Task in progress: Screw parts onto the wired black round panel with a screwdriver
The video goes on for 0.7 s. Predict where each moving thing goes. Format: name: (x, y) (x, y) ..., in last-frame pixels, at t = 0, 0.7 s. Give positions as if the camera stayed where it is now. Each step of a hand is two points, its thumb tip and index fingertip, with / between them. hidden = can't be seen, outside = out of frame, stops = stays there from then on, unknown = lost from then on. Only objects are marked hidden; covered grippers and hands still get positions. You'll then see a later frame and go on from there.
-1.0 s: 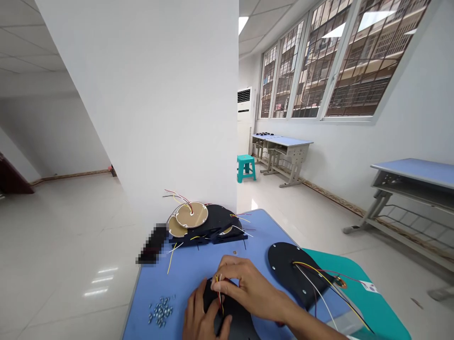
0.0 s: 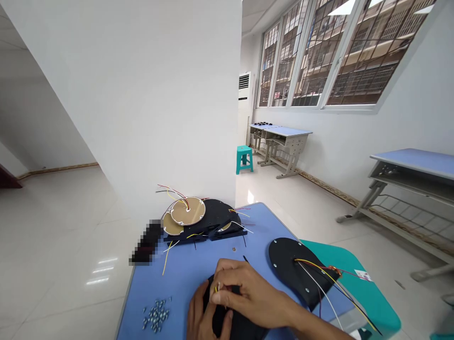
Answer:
left hand: (220, 307)/(218, 287) (226, 308)/(228, 297)
right hand: (211, 294)/(218, 307) (211, 281)/(213, 293)

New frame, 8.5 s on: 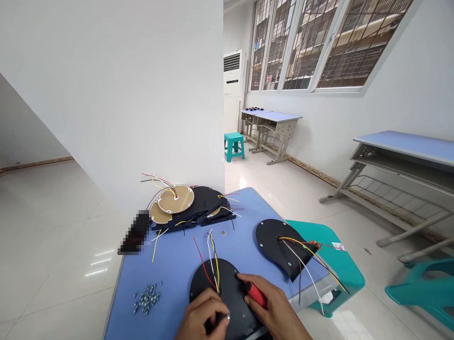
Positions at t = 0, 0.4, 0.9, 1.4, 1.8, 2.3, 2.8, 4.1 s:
small silver screw: (228, 317) (242, 315) (242, 314) (242, 314) (242, 316) (241, 315) (242, 315) hidden
left hand: (218, 317)/(227, 321) (228, 309)/(239, 317) (233, 307)/(243, 321) (229, 314)/(244, 317) (230, 315)/(245, 318) (229, 316)/(243, 317) (229, 316)/(243, 317) (233, 319)/(247, 318)
right hand: (247, 297)/(235, 277) (249, 299)/(234, 278) (250, 300)/(234, 280) (250, 297)/(235, 279) (251, 299)/(236, 279) (249, 299)/(235, 278) (251, 299)/(237, 277) (259, 295)/(249, 284)

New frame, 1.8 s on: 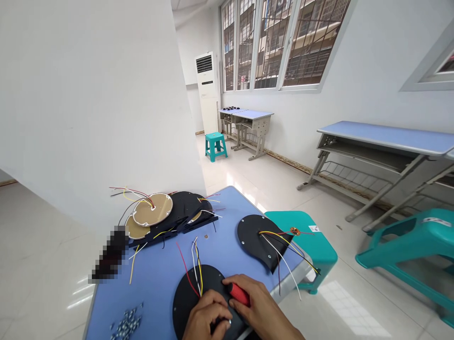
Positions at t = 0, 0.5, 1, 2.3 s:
red and black screwdriver: (238, 294) (239, 294) (239, 295) (226, 302)

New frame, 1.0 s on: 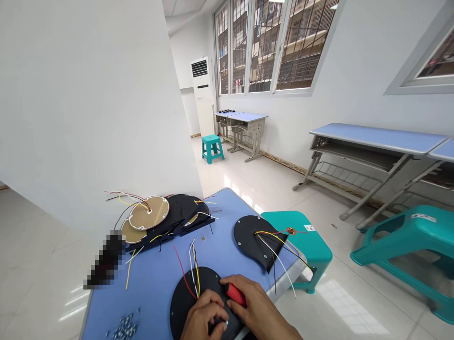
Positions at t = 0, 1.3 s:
red and black screwdriver: (236, 296) (221, 302)

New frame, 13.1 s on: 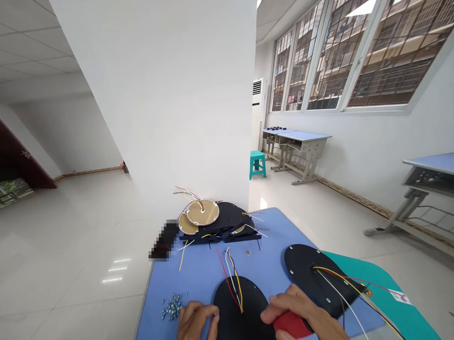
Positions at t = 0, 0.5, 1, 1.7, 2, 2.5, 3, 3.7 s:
black round panel with wires: (241, 311) (242, 312) (244, 313) (243, 302) stops
red and black screwdriver: hidden hidden (244, 288) (223, 258) (222, 257) (221, 262) stops

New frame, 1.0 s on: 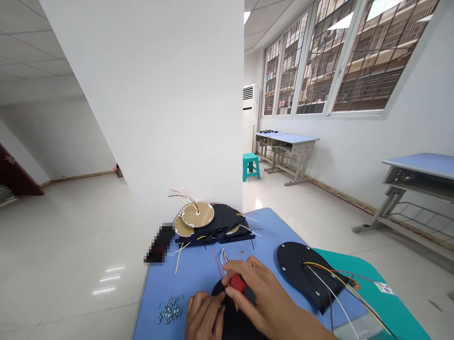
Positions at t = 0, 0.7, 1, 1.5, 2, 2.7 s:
black round panel with wires: (239, 312) (238, 302) stops
red and black screwdriver: (238, 285) (218, 259) (218, 257) (216, 263) stops
left hand: (218, 305)/(226, 295) (220, 281)/(224, 275) (219, 285)/(220, 270) (221, 285)/(225, 277) stops
right hand: (230, 289)/(221, 278) (215, 260)/(209, 250) (214, 261)/(208, 249) (210, 265)/(209, 251) (212, 264)/(206, 251) (209, 267)/(204, 250)

